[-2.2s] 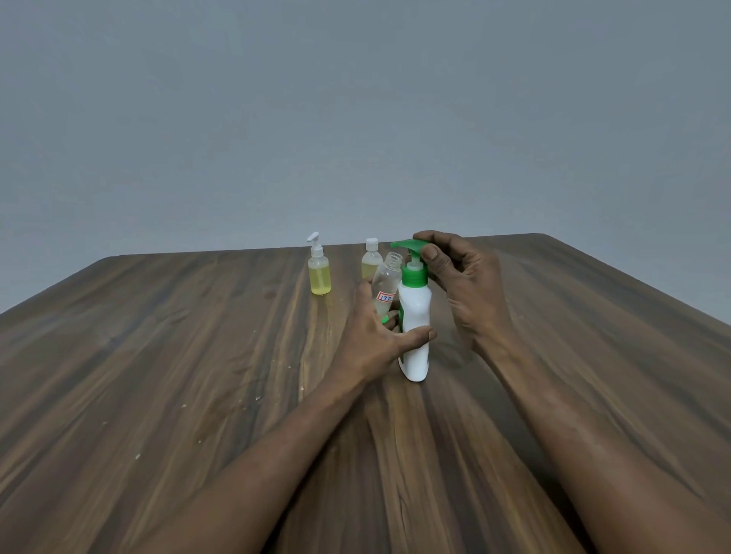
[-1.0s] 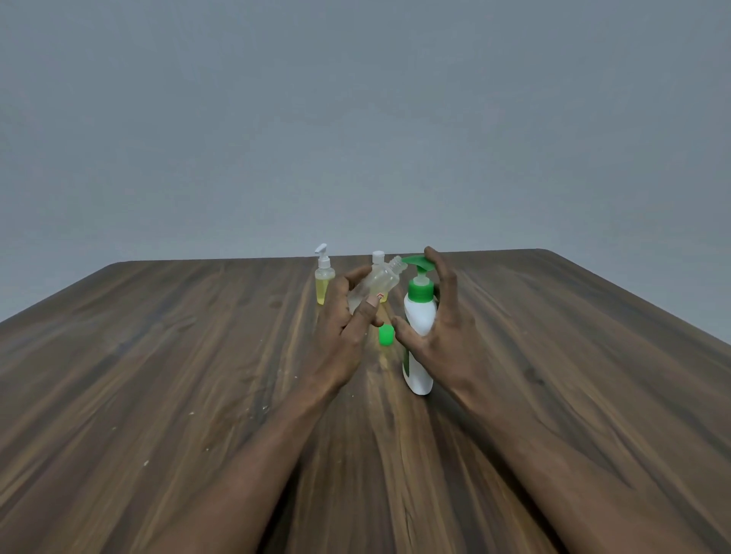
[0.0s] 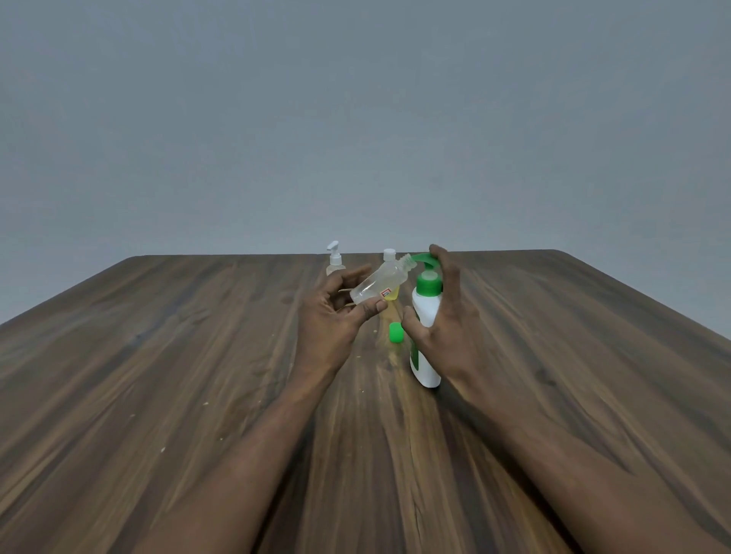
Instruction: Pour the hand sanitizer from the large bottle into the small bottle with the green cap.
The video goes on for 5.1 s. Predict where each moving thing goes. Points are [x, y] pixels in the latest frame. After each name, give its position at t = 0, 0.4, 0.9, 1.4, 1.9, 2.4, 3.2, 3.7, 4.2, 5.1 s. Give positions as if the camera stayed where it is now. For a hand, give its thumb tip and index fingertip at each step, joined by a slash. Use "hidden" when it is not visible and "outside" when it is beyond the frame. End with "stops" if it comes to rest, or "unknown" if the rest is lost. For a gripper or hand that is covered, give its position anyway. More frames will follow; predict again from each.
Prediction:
right hand: [400, 303]/[434, 245] [390, 303]/[433, 249] [396, 303]/[431, 251] [397, 304]/[433, 255] [399, 302]/[431, 259] [402, 299]/[428, 252] [410, 295]/[426, 257] [416, 293]/[426, 250] [415, 293]/[426, 257] [416, 296]/[430, 254]

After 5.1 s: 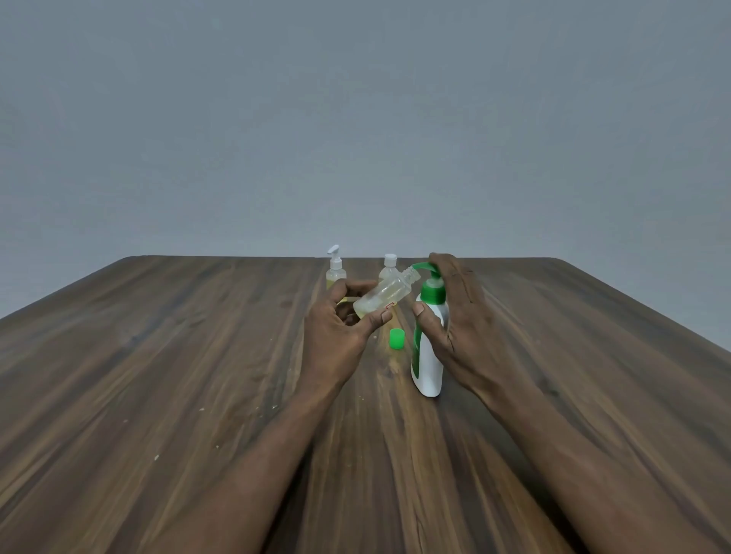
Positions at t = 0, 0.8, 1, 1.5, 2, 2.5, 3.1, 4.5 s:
right hand: [418, 302]/[434, 260] [406, 313]/[435, 256] [406, 310]/[438, 256] [407, 313]/[435, 260] [407, 311]/[431, 264] [407, 310]/[430, 264] [408, 311]/[430, 265] [403, 306]/[429, 267]

